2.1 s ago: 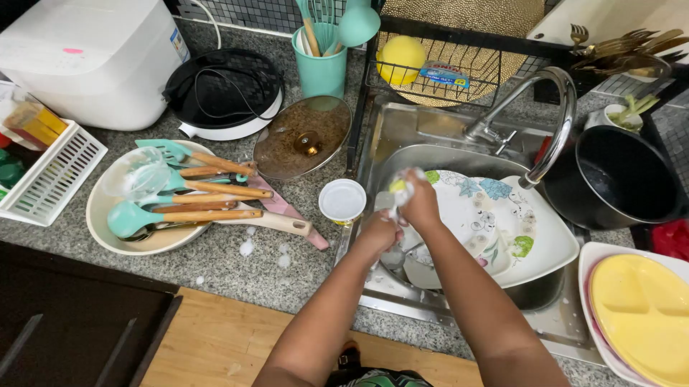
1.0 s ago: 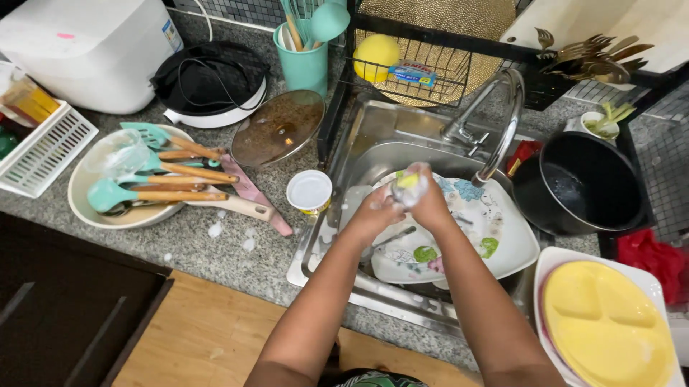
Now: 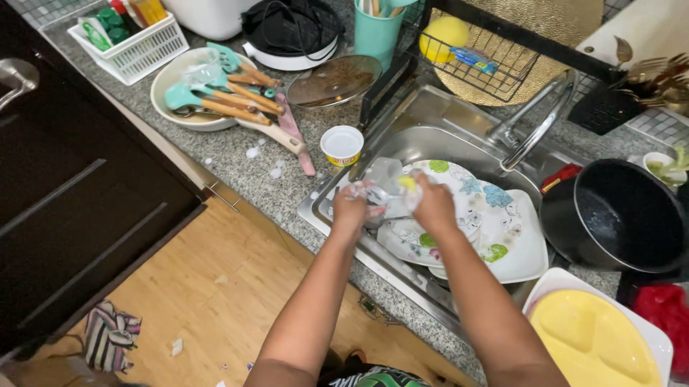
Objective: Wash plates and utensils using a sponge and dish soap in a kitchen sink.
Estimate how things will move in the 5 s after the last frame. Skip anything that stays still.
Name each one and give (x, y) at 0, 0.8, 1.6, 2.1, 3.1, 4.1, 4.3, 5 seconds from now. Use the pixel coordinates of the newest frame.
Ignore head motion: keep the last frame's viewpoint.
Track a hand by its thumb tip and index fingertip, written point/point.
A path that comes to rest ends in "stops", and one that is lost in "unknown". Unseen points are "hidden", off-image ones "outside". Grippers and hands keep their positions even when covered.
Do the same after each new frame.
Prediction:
yellow and green sponge: (407, 186) (255, 117) (179, 79) (286, 82) (421, 212) (443, 195) (451, 183) (466, 180)
metal spoon: (379, 196) (215, 108) (158, 74) hidden hidden hidden hidden hidden
metal spoon: (399, 210) (399, 210) (399, 210) (399, 210) (409, 209) (428, 198) (427, 200) (424, 178)
left hand: (367, 189)/(372, 184) (198, 122)/(188, 116) (166, 99)/(163, 94) (236, 97)/(238, 93) (387, 218)/(388, 215) (429, 215)/(433, 193) (428, 212)/(434, 204) (421, 174)/(421, 174)
right hand: (406, 192)/(412, 174) (261, 124)/(253, 105) (186, 86)/(179, 65) (281, 84)/(297, 65) (417, 220)/(430, 210) (443, 208)/(446, 189) (447, 187)/(458, 176) (457, 181)/(473, 180)

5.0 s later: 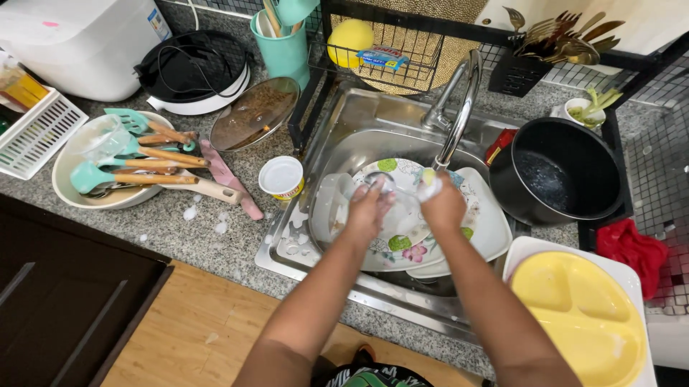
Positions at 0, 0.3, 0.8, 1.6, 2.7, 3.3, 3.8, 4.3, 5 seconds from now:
yellow and green sponge: (428, 178) (406, 194) (397, 174) (380, 179) (296, 177) (155, 141) (94, 139) (79, 156) (95, 145)
metal spoon: (388, 187) (370, 186) (372, 185) (377, 209) (304, 194) (197, 174) (107, 163) (77, 169) (128, 183)
left hand: (383, 184)/(383, 184) (384, 187)/(388, 181) (377, 202)/(377, 186) (385, 216)/(390, 223) (294, 200)/(303, 204) (186, 187)/(195, 189) (110, 180)/(121, 184) (96, 181)/(52, 174) (103, 186)/(84, 170)
right hand: (420, 182)/(435, 176) (399, 198)/(415, 185) (385, 176)/(394, 166) (371, 184)/(381, 173) (292, 185)/(289, 156) (157, 143)/(144, 126) (88, 133)/(84, 121) (68, 163)/(70, 150) (94, 151)/(86, 132)

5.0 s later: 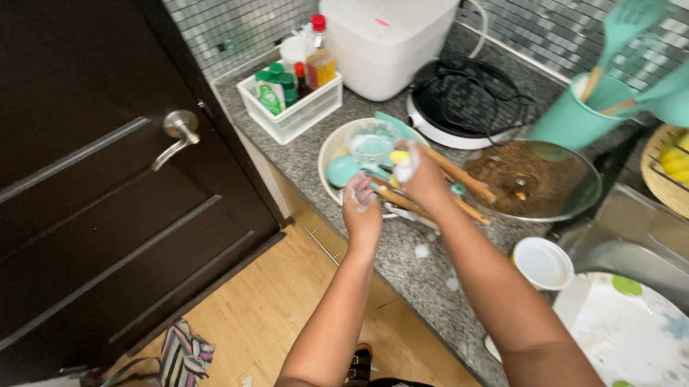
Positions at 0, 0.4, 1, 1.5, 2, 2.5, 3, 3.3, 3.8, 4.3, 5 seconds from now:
yellow and green sponge: (399, 162) (549, 226) outside outside outside outside outside outside outside outside outside
round white floral plate: (622, 333) (622, 333) (622, 333) (622, 333) (637, 349) outside (655, 341) (638, 337) (650, 349) (654, 349) (660, 326)
left hand: (371, 196)/(362, 174) (483, 223)/(482, 221) (606, 337)/(606, 322) outside outside (617, 372)/(592, 355) (645, 348)/(647, 335) (623, 352)/(607, 323) (626, 368)/(590, 311) (623, 361)/(605, 323) (662, 348)/(639, 309)
right hand: (396, 168)/(399, 147) (547, 221)/(551, 208) outside/(685, 342) outside outside outside outside outside outside outside outside

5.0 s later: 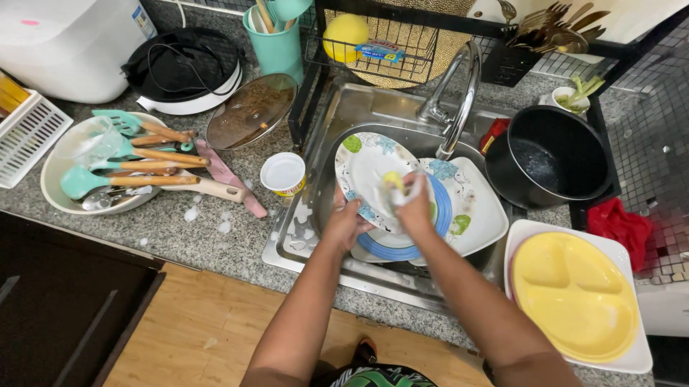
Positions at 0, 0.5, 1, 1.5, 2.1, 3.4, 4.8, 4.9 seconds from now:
yellow and green sponge: (394, 183) (378, 194) (399, 180) (392, 176) (367, 177) (381, 200) (411, 171) (380, 183)
round white floral plate: (382, 183) (365, 177) (377, 189) (377, 188) (387, 201) (363, 155) (364, 179) (367, 177)
left hand: (361, 200)/(347, 180) (346, 198)/(334, 173) (355, 204)/(340, 174) (356, 210)/(345, 173) (360, 214)/(350, 180) (343, 189)/(329, 166) (338, 202)/(328, 170) (341, 199)/(330, 168)
right hand: (389, 186)/(405, 181) (377, 201)/(379, 190) (398, 191)/(407, 173) (386, 194)/(397, 174) (363, 179)/(372, 170) (381, 204)/(386, 193) (411, 178)/(419, 166) (379, 187)/(385, 174)

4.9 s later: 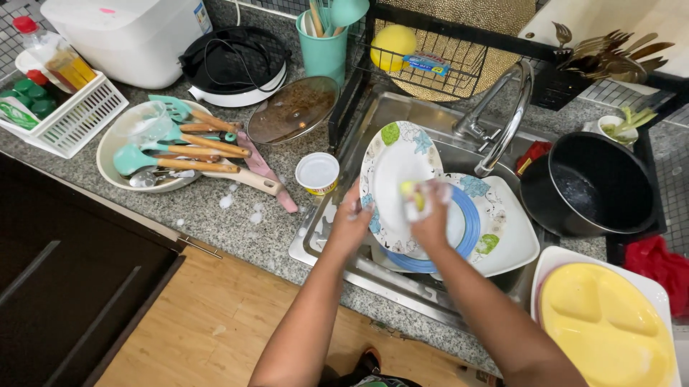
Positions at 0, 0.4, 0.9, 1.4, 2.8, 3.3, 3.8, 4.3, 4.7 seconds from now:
yellow and green sponge: (412, 195) (407, 183) (304, 158) (302, 159) (425, 166) (369, 162) (417, 186) (406, 199) (397, 167)
round white floral plate: (402, 187) (377, 192) (200, 144) (194, 148) (396, 186) (415, 203) (391, 167) (392, 174) (423, 202)
left hand: (374, 205)/(367, 174) (352, 202)/(347, 171) (162, 159)/(145, 130) (151, 154)/(141, 126) (358, 202)/(350, 162) (369, 207)/(369, 172) (367, 201)/(352, 156) (372, 201)/(352, 163) (382, 215)/(377, 178)
right hand: (411, 198)/(419, 187) (409, 188)/(414, 178) (310, 167)/(303, 163) (299, 162)/(297, 156) (429, 192)/(425, 155) (375, 185)/(367, 166) (412, 210)/(423, 182) (410, 209)/(406, 192) (408, 204)/(401, 170)

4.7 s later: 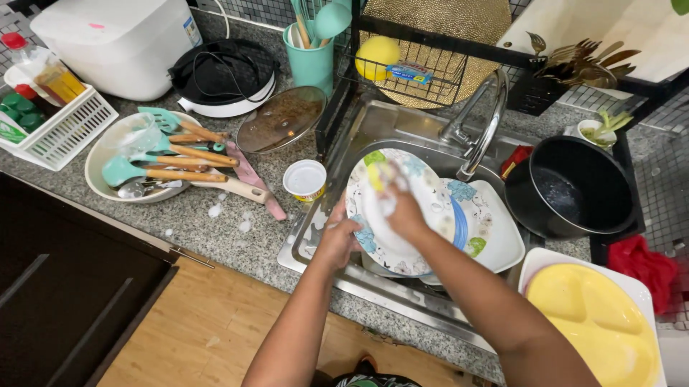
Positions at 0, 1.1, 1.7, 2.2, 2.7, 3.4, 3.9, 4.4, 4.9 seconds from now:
yellow and green sponge: (376, 176) (425, 178) (391, 147) (358, 120) (320, 138) (338, 195) (373, 141) (325, 176) (312, 158)
round white floral plate: (399, 212) (349, 185) (328, 174) (330, 184) (329, 187) (331, 157) (349, 175) (347, 172) (358, 182)
left hand: (358, 226)/(354, 188) (271, 181)/(279, 166) (292, 183)/(296, 139) (287, 197)/(307, 149) (288, 200)/(306, 155) (296, 182)/(307, 149) (308, 197)/(322, 164) (311, 193)/(320, 162) (309, 178)/(330, 170)
right hand: (387, 213)/(379, 179) (412, 186)/(414, 159) (390, 158)/(403, 142) (353, 129)/(363, 120) (324, 151)/(327, 116) (341, 204)/(353, 178) (366, 151)/(379, 133) (331, 192)/(334, 165) (314, 166)/(319, 155)

